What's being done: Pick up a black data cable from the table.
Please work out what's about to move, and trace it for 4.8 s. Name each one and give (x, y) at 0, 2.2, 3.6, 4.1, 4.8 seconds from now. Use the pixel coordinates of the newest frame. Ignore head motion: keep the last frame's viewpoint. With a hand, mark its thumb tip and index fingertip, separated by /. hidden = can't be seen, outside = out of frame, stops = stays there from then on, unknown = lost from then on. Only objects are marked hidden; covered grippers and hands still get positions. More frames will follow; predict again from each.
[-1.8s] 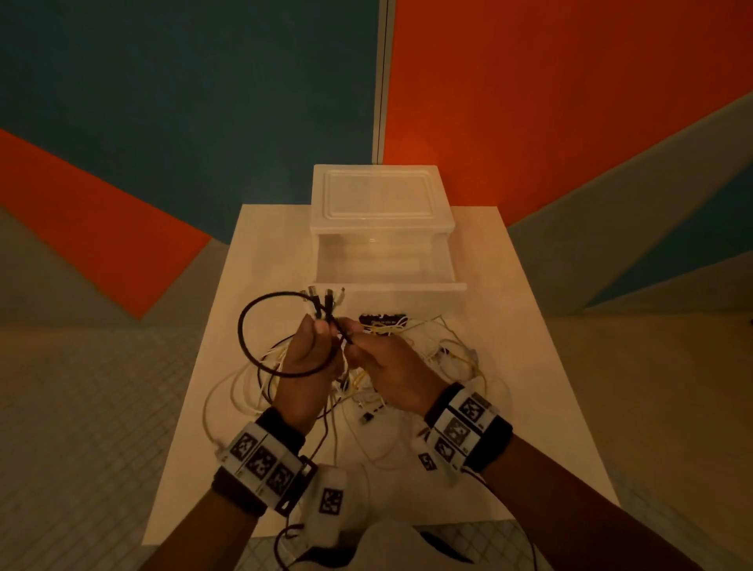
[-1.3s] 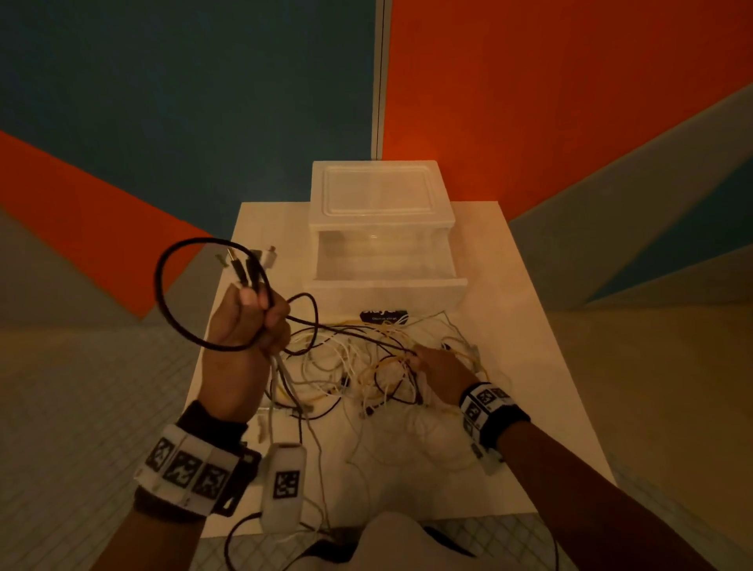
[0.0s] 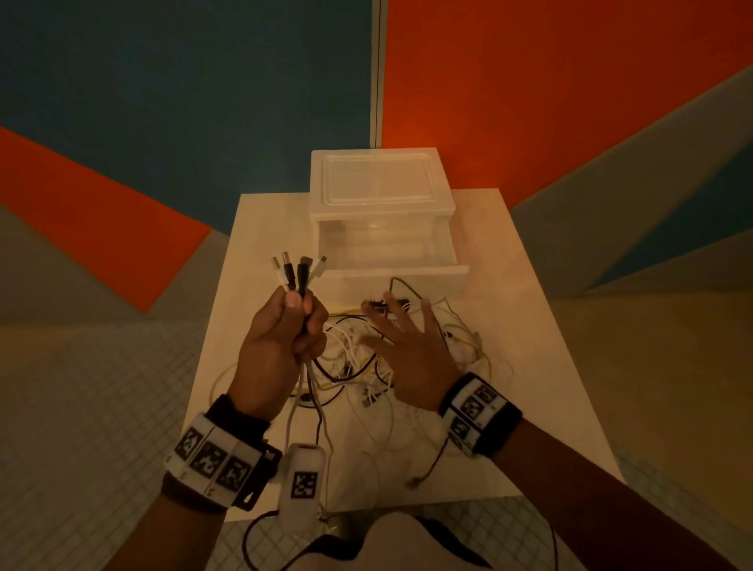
bunch of black and white data cables: (299, 304) (289, 311) (191, 398) (223, 364) (302, 323)
thick black data cable: (341, 377) (380, 430) (256, 483) (276, 464) hidden
white data cable: hidden (344, 361) (262, 413) (285, 344) (317, 325)
left hand: (297, 294)/(309, 313) (286, 296)/(299, 312) (188, 390)/(203, 401) (218, 352)/(234, 366) (301, 317)/(327, 329)
right hand: (401, 379)/(364, 338) (479, 525)/(477, 506) (262, 435)/(267, 430) (293, 323)/(279, 317) (314, 305)/(314, 281)

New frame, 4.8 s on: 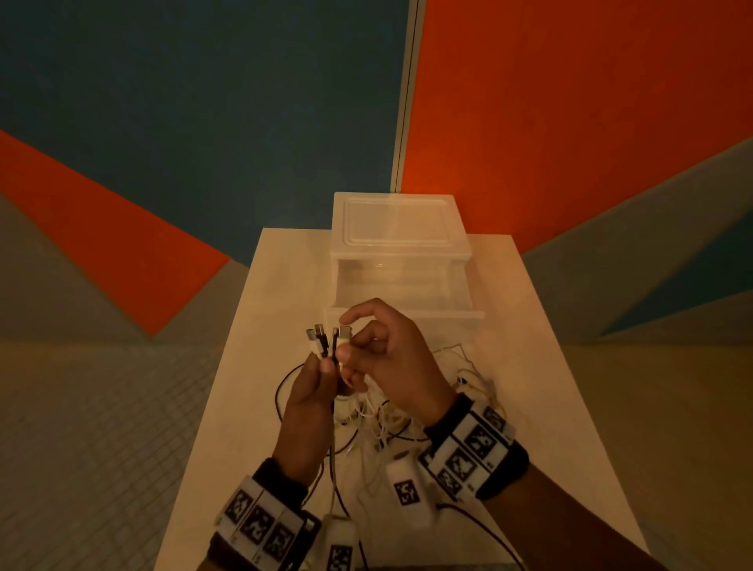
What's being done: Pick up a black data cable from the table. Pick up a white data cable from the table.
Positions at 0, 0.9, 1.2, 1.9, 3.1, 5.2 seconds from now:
bunch of black and white data cables: (328, 365) (333, 372) (306, 352) (324, 369) (189, 333) (185, 335)
thick black data cable: hidden (339, 501) (342, 492) (330, 523) (282, 478) (281, 478)
white data cable: (348, 371) (347, 372) (325, 400) (344, 380) (289, 365) (285, 426)
left hand: (328, 359)/(352, 372) (337, 362)/(349, 378) (306, 340)/(319, 354) (328, 353)/(345, 372) (191, 320)/(203, 329) (185, 323)/(200, 335)
right hand: (343, 349)/(346, 325) (350, 344)/(342, 314) (333, 398)/(320, 398) (346, 368)/(344, 380) (376, 416)/(369, 427) unknown

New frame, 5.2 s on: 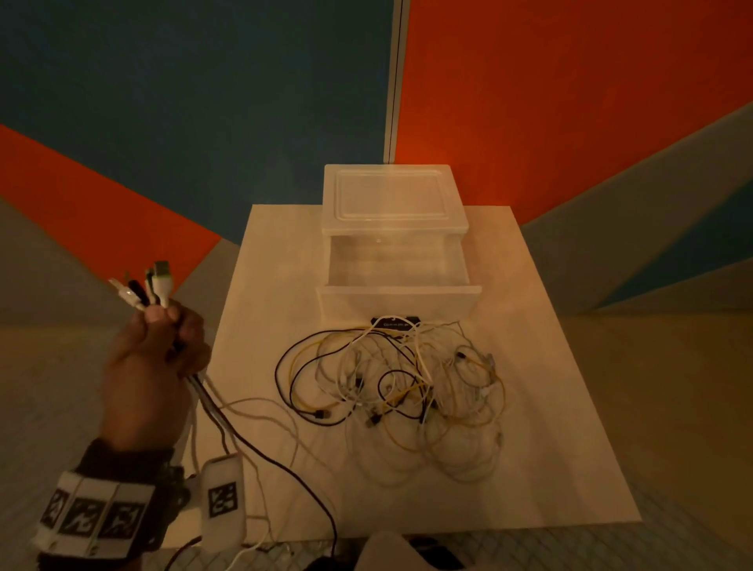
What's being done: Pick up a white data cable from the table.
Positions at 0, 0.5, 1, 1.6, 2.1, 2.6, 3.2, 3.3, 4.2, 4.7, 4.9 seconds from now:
bunch of black and white data cables: (162, 320) (253, 362) (250, 372) (238, 358) (277, 332) (313, 329) (315, 330) (298, 328) (295, 321) (214, 311) (183, 305)
thick black data cable: (271, 461) (295, 484) (284, 487) (282, 479) hidden hidden hidden hidden hidden (287, 451) (280, 450)
white data cable: (271, 412) (309, 459) (307, 444) (304, 433) hidden hidden hidden hidden hidden hidden hidden
thin black data cable: (285, 365) (285, 365) (285, 365) (306, 352) (338, 325) (320, 359) (328, 369) (318, 378) (328, 348) (323, 318) (312, 310)
left hand: (163, 308)/(178, 320) (254, 357)/(269, 375) (249, 361)/(266, 381) (235, 350)/(250, 364) (280, 323)/(292, 330) (319, 320)/(338, 328) (318, 325)/(340, 330) (303, 320)/(322, 335) (300, 316)/(314, 323) (224, 310)/(221, 308) (186, 301)/(188, 304)

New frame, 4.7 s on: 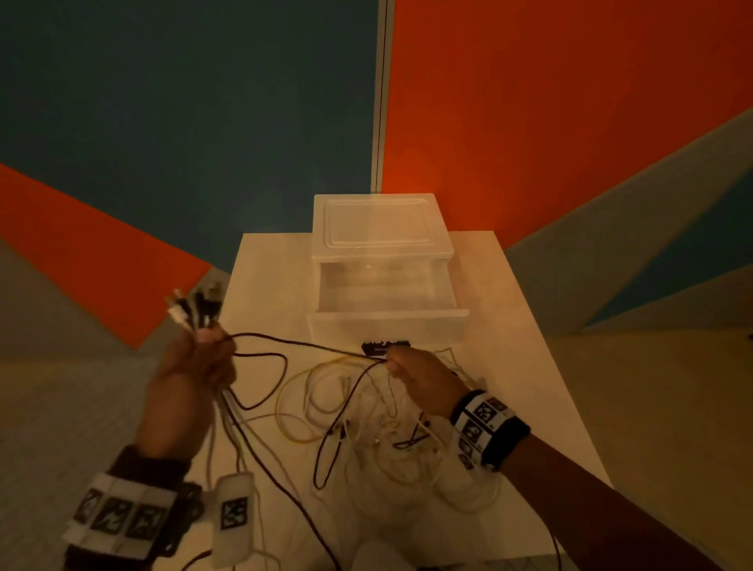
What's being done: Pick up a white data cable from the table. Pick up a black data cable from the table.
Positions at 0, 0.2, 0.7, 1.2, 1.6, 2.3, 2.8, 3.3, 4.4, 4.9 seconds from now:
bunch of black and white data cables: (205, 341) (173, 337) (161, 349) (216, 373) (287, 397) (260, 406) (287, 394) (311, 387) (314, 387) (199, 367)
thick black data cable: (277, 483) (270, 483) (265, 491) (289, 512) hidden hidden hidden hidden hidden hidden
thin black data cable: (312, 346) (301, 340) (336, 394) (312, 501) (341, 515) (332, 528) (348, 515) (347, 515) hidden hidden
long white data cable: hidden hidden hidden (478, 480) (478, 480) (490, 483) (494, 419) (464, 437) (343, 414) (330, 424)
left hand: (215, 340)/(211, 338) (177, 333)/(179, 336) (165, 340)/(180, 349) (226, 366)/(230, 374) (293, 390)/(301, 400) (264, 403)/(275, 407) (291, 387)/(301, 393) (316, 380)/(322, 384) (314, 388)/(334, 375) (207, 356)/(214, 365)
right hand: (399, 367)/(394, 372) (399, 354)/(400, 364) (452, 510)/(452, 519) (409, 488)/(405, 492) (321, 505)/(329, 497) (493, 485)/(501, 498) (494, 420)/(488, 426) (466, 441)/(468, 456) (314, 380)/(362, 385) (421, 418)/(434, 440)

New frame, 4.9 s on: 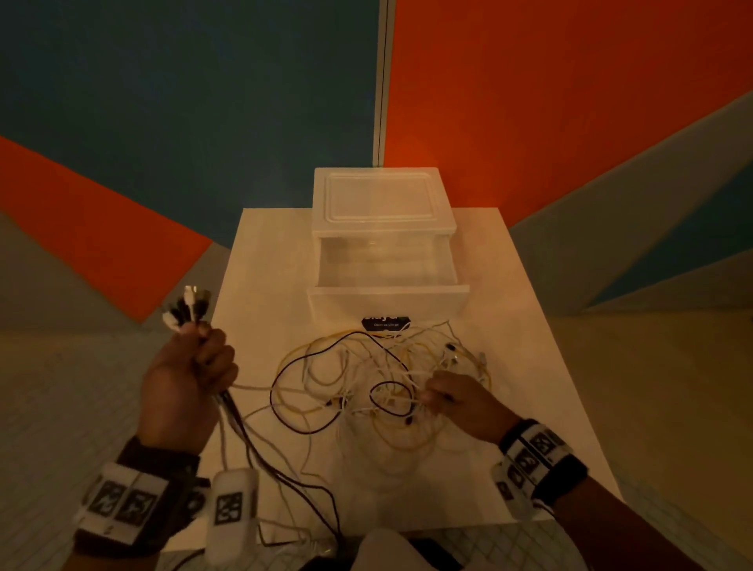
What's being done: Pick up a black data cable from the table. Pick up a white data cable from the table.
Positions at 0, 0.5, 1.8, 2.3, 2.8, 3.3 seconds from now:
bunch of black and white data cables: (196, 336) (297, 346) (290, 335) (134, 310) (216, 335) (302, 344)
long white data cable: (324, 389) (352, 386) (273, 355) (271, 337) (386, 411) (479, 358)
left hand: (205, 325)/(211, 333) (302, 337)/(303, 362) (293, 323)/(303, 341) (135, 284)/(146, 296) (220, 324)/(226, 333) (304, 335)/(316, 352)
right hand: (418, 389)/(430, 411) (360, 357)/(365, 375) (372, 378)/(379, 396) (436, 381)/(434, 390) (491, 293)/(470, 300) (444, 318)/(419, 318)

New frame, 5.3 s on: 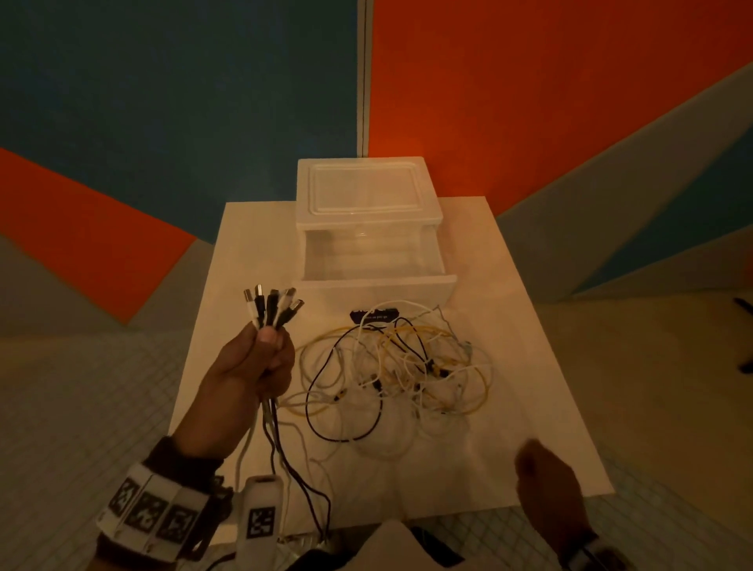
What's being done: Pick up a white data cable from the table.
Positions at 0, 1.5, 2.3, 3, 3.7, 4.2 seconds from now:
bunch of black and white data cables: (269, 341) (276, 355) (271, 353) (270, 351) (310, 343) (197, 329)
yellow data cable: (406, 365) (406, 365) (406, 365) (403, 366) (350, 339) (307, 376)
left hand: (271, 329)/(277, 350) (276, 344)/(285, 364) (271, 341)/(282, 360) (271, 338)/(280, 355) (314, 333)/(332, 348) (202, 319)/(212, 336)
right hand: (532, 478)/(523, 475) (476, 391)/(473, 394) (457, 420)/(446, 415) (455, 378)/(457, 390) (324, 350)/(335, 357) (410, 376)/(409, 388)

